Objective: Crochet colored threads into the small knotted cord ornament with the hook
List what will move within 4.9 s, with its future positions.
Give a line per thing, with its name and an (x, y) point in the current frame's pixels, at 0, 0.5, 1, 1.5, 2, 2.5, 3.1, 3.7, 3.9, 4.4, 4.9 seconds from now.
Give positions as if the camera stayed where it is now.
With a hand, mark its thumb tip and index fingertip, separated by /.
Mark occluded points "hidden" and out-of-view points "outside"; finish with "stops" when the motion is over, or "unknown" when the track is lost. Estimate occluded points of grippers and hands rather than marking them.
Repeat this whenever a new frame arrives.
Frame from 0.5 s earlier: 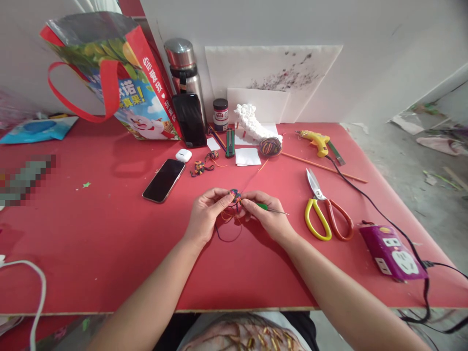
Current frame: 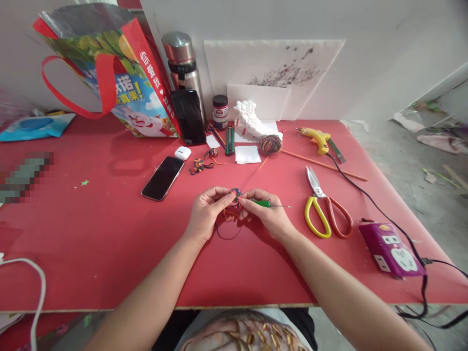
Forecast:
green-handled crochet hook: (263, 203) (266, 202) (265, 203) (257, 209) (259, 207) (268, 198) (271, 197) (274, 197) (276, 196) (273, 196) (274, 193)
small multicolored knotted cord ornament with trailing threads: (236, 198) (237, 200) (239, 202) (242, 211) (237, 205) (244, 206) (241, 208) (236, 205) (238, 203) (248, 212) (251, 211)
left hand: (239, 194)/(232, 195) (240, 196)/(231, 197) (238, 195)/(232, 190) (249, 217)/(260, 200) (247, 209)/(251, 199) (250, 209)/(253, 206) (249, 206)/(244, 208) (247, 205)/(245, 202) (245, 203)/(247, 188) (248, 203)/(250, 193) (249, 204)/(250, 189)
right hand: (237, 199)/(240, 203) (239, 200)/(245, 210) (244, 203)/(250, 212) (249, 201)/(249, 210) (250, 196)/(250, 209) (271, 176)/(257, 199) (263, 182)/(252, 198) (265, 183)/(252, 195) (266, 184)/(255, 190) stops

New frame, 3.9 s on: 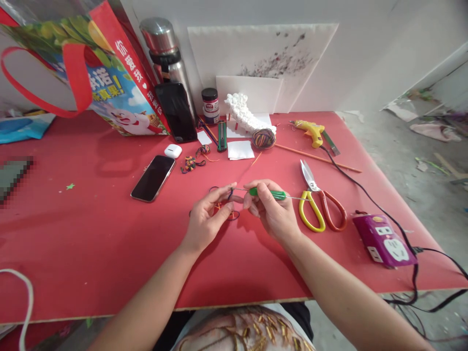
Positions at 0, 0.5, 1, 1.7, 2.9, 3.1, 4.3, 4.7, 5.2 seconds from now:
green-handled crochet hook: (268, 194) (264, 194) (265, 191) (266, 191) (263, 199) (263, 196) (264, 203) (264, 210) (265, 212)
small multicolored knotted cord ornament with trailing threads: (229, 203) (240, 212) (242, 211) (236, 211) (233, 213) (237, 213) (234, 212) (237, 217) (235, 218)
left hand: (237, 202)/(239, 187) (240, 202)/(242, 191) (240, 204)/(241, 187) (247, 212)/(238, 203) (243, 206)/(243, 211) (247, 211)/(250, 206) (243, 203)/(238, 204) (247, 208)/(239, 207) (251, 213)/(243, 211)
right hand: (257, 182)/(246, 189) (254, 183)/(243, 190) (256, 180)/(245, 188) (260, 182)/(247, 187) (252, 187)/(243, 198) (254, 186)/(243, 194) (238, 201)/(236, 196) stops

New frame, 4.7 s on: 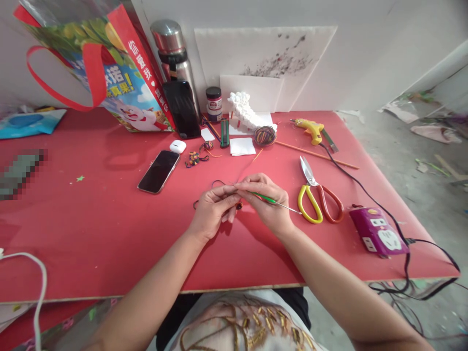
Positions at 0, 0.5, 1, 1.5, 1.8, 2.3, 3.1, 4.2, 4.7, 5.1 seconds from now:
green-handled crochet hook: (264, 198) (265, 200) (276, 185) (268, 178) (264, 182) (261, 181) (261, 185) (258, 185) (253, 188) (253, 187)
small multicolored knotted cord ornament with trailing threads: (238, 205) (237, 206) (254, 215) (245, 206) (245, 214) (240, 207) (239, 194) stops
left hand: (248, 196)/(241, 196) (252, 201)/(245, 200) (261, 214)/(254, 207) (256, 196)/(246, 193) (258, 203)/(248, 201) (248, 195)/(245, 197) (242, 188)/(239, 189) (244, 187)/(234, 185) (230, 182)/(233, 179) (233, 191)/(238, 190)
right hand: (239, 192)/(237, 187) (241, 191)/(237, 188) (250, 180)/(251, 173) (244, 174)/(247, 166) (242, 180)/(244, 173) (239, 180)/(242, 173) (236, 182)/(240, 176) (234, 186)/(240, 178) (232, 189)/(236, 183) (232, 189)/(234, 182)

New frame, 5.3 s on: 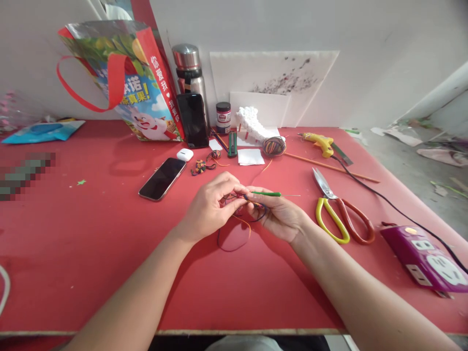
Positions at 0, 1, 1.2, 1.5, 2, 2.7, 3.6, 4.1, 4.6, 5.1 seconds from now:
green-handled crochet hook: (267, 194) (263, 191) (263, 193) (263, 195) (267, 193) (269, 194) (276, 204) (275, 191) (277, 187) (277, 186)
small multicolored knotted cord ornament with trailing threads: (249, 203) (249, 198) (247, 200) (246, 204) (251, 203) (245, 204) (244, 193) (245, 207) (252, 213) (255, 210)
left hand: (244, 198)/(247, 198) (238, 193)/(235, 201) (236, 192)/(240, 192) (239, 193)/(244, 195) (242, 187)/(242, 191) (245, 193)/(245, 194) (258, 193)/(247, 186) (263, 201)/(249, 196) (270, 205)/(253, 206) (268, 207)/(252, 199)
right hand: (242, 195)/(246, 189) (251, 178)/(240, 186) (245, 185)/(240, 188) (242, 191)/(239, 190) (247, 188)/(243, 191) (244, 194)/(246, 192) (251, 194)/(243, 191) (260, 182)/(255, 179) (270, 174)/(257, 176) (268, 174)/(257, 178)

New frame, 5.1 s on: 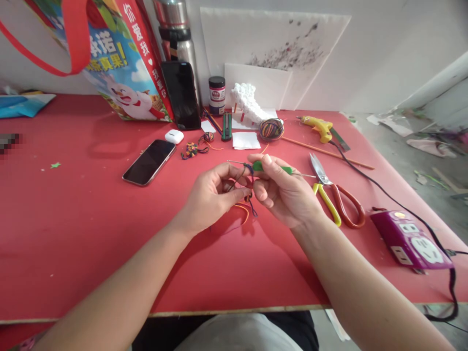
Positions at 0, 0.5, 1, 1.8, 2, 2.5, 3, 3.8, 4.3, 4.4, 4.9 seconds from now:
green-handled crochet hook: (273, 169) (273, 170) (272, 173) (271, 171) (271, 172) (276, 172) (280, 176) (291, 171) (289, 170) stops
small multicolored knotted cord ornament with trailing threads: (248, 195) (244, 197) (242, 192) (243, 209) (242, 211) (248, 194) (236, 191) (227, 169) (230, 169) (231, 170) (238, 168)
left hand: (262, 191)/(245, 184) (253, 187)/(246, 185) (248, 186)/(245, 188) (265, 188)/(251, 193) (265, 191)/(249, 194) (263, 188)/(245, 184) (245, 182)/(255, 182) (225, 170)/(229, 165) (225, 169)/(236, 162) (224, 169)/(238, 163) (229, 164)/(233, 171)
right hand: (263, 155)/(251, 160) (263, 155)/(249, 162) (259, 160)/(248, 168) (258, 158)/(249, 167) (257, 159)/(248, 168) (268, 160)/(254, 166) (270, 165)/(258, 173) (278, 155)/(269, 164) (274, 153)/(265, 162) (272, 153)/(264, 161) (270, 153)/(261, 164)

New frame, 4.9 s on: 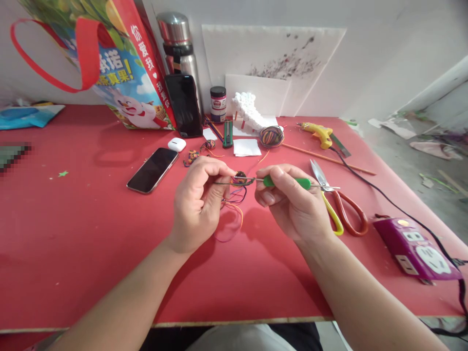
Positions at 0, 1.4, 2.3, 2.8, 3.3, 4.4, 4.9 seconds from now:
green-handled crochet hook: (287, 182) (292, 179) (292, 181) (293, 182) (292, 181) (292, 179) (282, 191)
small multicolored knotted cord ornament with trailing threads: (239, 179) (240, 188) (240, 190) (243, 195) (246, 196) (243, 193) (243, 198)
left hand: (230, 176)/(234, 182) (237, 180)/(246, 182) (237, 179)/(242, 184) (245, 184)/(248, 188) (241, 182)/(246, 176) (238, 179)/(241, 172) (251, 187)/(241, 186)
right hand: (270, 165)/(262, 175) (271, 163)/(268, 176) (269, 164)/(266, 177) (272, 167)/(269, 180) (273, 163)/(266, 177) (272, 159)/(268, 175) (250, 183)/(246, 178)

